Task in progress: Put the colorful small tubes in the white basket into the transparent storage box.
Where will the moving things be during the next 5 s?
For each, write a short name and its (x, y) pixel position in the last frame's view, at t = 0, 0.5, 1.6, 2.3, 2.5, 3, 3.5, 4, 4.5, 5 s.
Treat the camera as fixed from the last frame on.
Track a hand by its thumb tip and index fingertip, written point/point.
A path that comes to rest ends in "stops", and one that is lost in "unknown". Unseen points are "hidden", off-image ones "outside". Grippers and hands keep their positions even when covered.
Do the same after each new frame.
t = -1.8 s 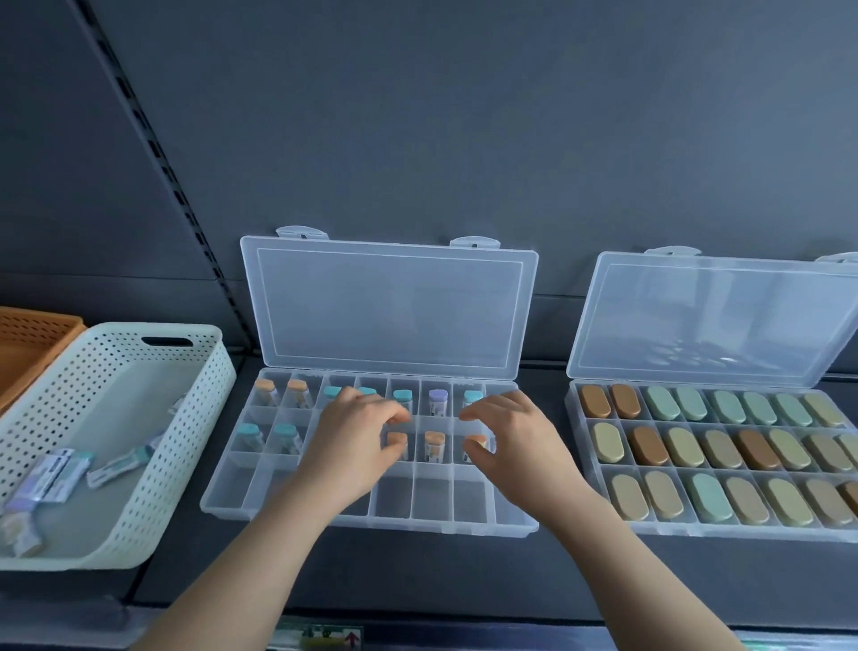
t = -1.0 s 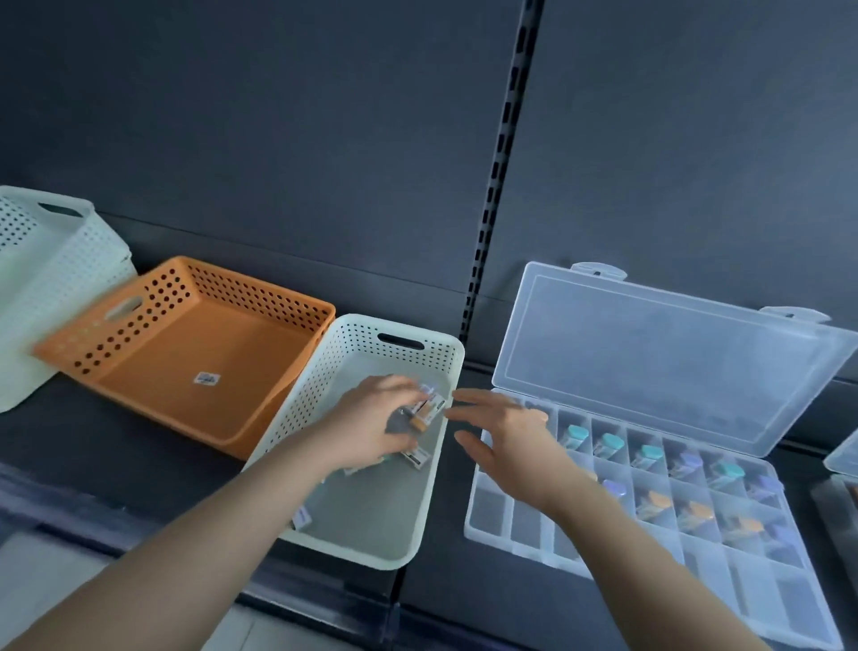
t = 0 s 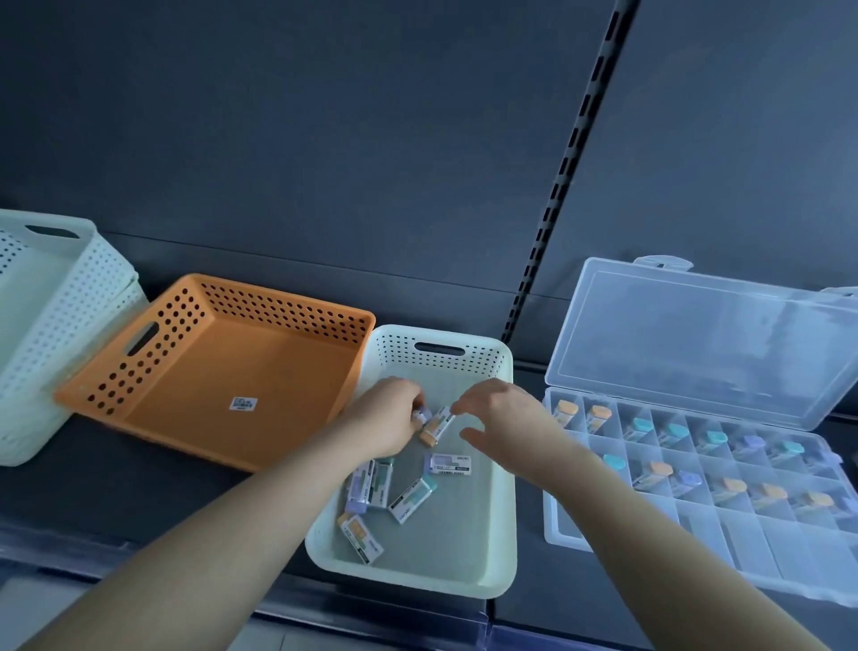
purple-capped small tube: (421, 415) (416, 469) (497, 454) (577, 486) (577, 488) (572, 449) (684, 488) (682, 537) (675, 533) (671, 536)
orange-capped small tube: (437, 425) (443, 412) (644, 429) (646, 483) (627, 494) (651, 499) (675, 504) (693, 512) (659, 510) (641, 521)
teal-capped small tube: (413, 498) (413, 498) (538, 473) (567, 505) stops
purple-capped small tube: (448, 464) (448, 464) (600, 444) (645, 494) (634, 502) (626, 517) (644, 528) stops
left hand: (417, 412)/(421, 405) (423, 505)/(411, 484) (545, 466)/(540, 457) (579, 496)/(578, 491) (583, 500)/(576, 488) (604, 448)/(596, 449) (674, 477)/(678, 473) (692, 514)/(681, 512) (686, 512)/(675, 499) (682, 517)/(674, 505)
right hand: (463, 424)/(449, 403) (435, 418)/(431, 412) (618, 433)/(627, 430) (654, 485)/(667, 490) (639, 493)/(646, 494) (620, 515)/(625, 506) (733, 493)/(701, 472) (761, 517)/(758, 503) (727, 521)/(735, 518) (700, 531)/(694, 525)

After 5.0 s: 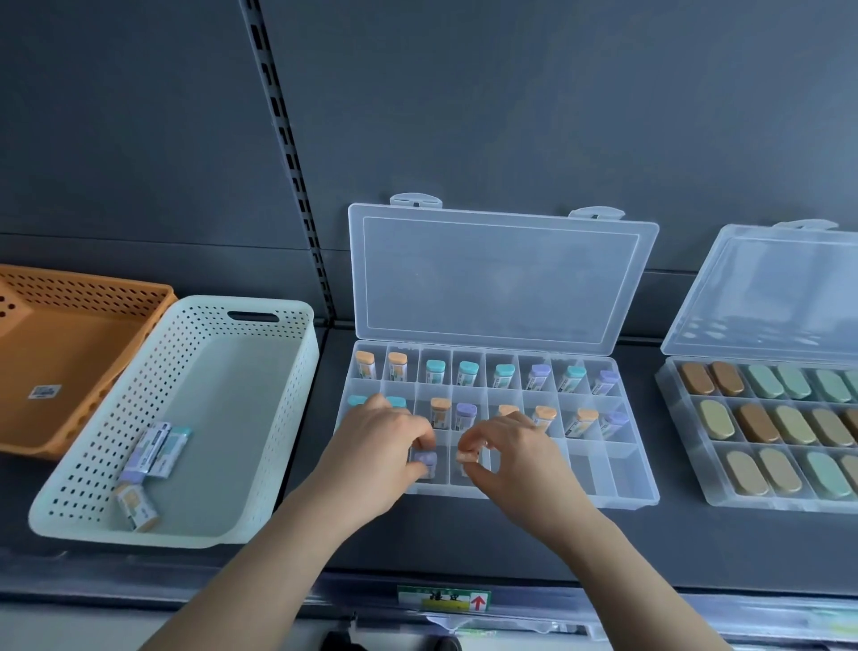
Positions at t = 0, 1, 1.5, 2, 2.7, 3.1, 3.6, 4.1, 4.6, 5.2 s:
purple-capped small tube: (145, 454) (145, 454) (145, 454) (148, 447) (163, 418) (182, 414) (203, 410) (198, 354) (209, 395) (247, 349)
orange-capped small tube: (135, 506) (135, 506) (135, 506) (135, 506) (134, 512) (177, 462) (187, 472) (135, 453) (67, 429) (78, 403)
purple-capped small tube: hidden hidden hidden hidden hidden hidden hidden (217, 406) (100, 417) (138, 377)
teal-capped small tube: (170, 451) (170, 451) (170, 451) (183, 446) (226, 420) (226, 420) (226, 420) (226, 420) (224, 421) (233, 364)
left hand: (440, 445)/(440, 436) (214, 428)/(217, 396) (88, 456)/(98, 416) (77, 462)/(85, 432) (79, 460)/(83, 430) (78, 462)/(83, 433) (211, 455)/(195, 436) (222, 406)/(204, 406) (118, 409)/(118, 424) (154, 393)/(153, 387)
right hand: (465, 457)/(459, 453) (326, 405)/(314, 373) (153, 466)/(128, 458) (175, 444)/(163, 434) (138, 519)/(112, 515) (186, 454)/(163, 445) (233, 408)/(222, 401) (228, 361)/(214, 362) (242, 417)/(225, 407) (258, 368)/(253, 359)

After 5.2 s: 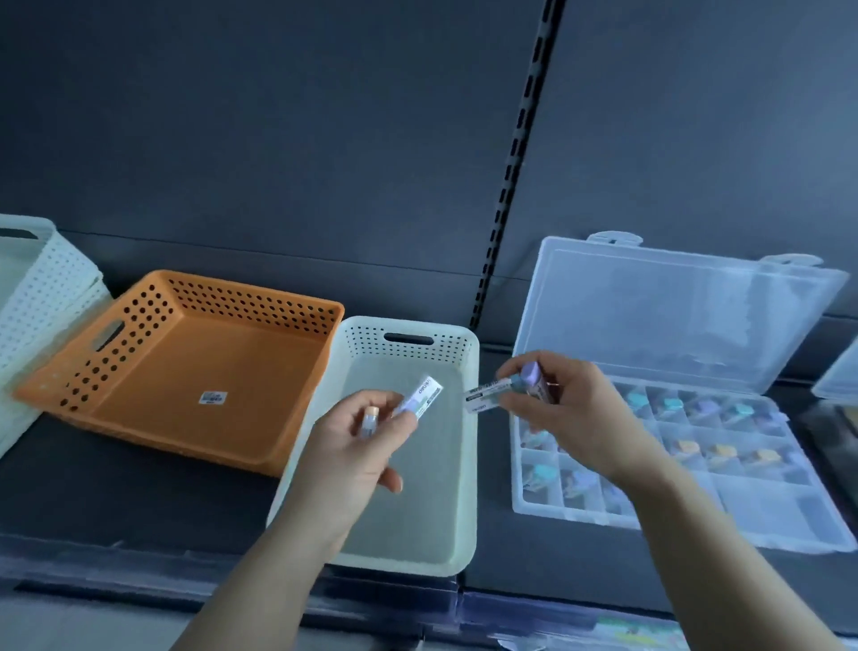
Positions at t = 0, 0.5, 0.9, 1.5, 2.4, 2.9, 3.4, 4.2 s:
purple-capped small tube: (535, 381) outside outside (839, 498) outside outside outside (839, 532)
orange-capped small tube: (369, 421) (663, 449) (718, 492) (684, 468) (802, 488) (830, 507) (800, 522) (794, 523)
purple-capped small tube: (418, 400) (701, 460) (721, 498) (710, 505) stops
teal-capped small tube: (493, 392) (782, 458) (808, 478) (778, 505) (754, 517) stops
left hand: (420, 415)/(413, 408) (693, 457)/(690, 453) (729, 481)/(724, 478) (729, 475)/(700, 441) (801, 485)/(800, 472) (838, 499)/(847, 498) (828, 514)/(821, 499) (841, 505)/(805, 473)
right hand: (501, 395)/(500, 387) (793, 461)/(801, 455) (817, 478)/(827, 472) (787, 505)/(809, 508) outside/(852, 472) outside outside (850, 507)/(827, 469)

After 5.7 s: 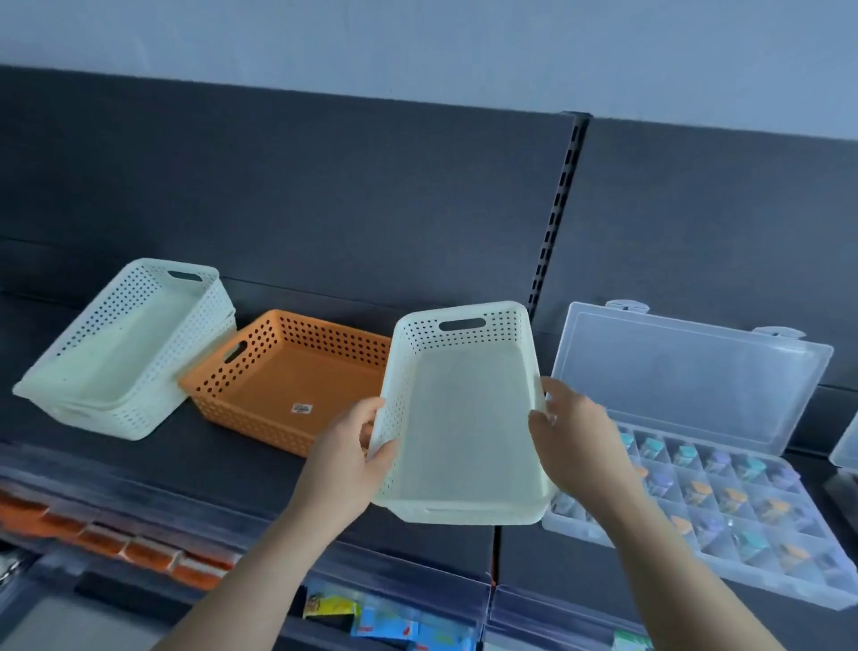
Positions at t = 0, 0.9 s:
white perforated basket: (463, 413) (33, 258)
left hand: (396, 436)/(386, 392) outside
right hand: (546, 416)/(527, 403) (99, 310)/(105, 273)

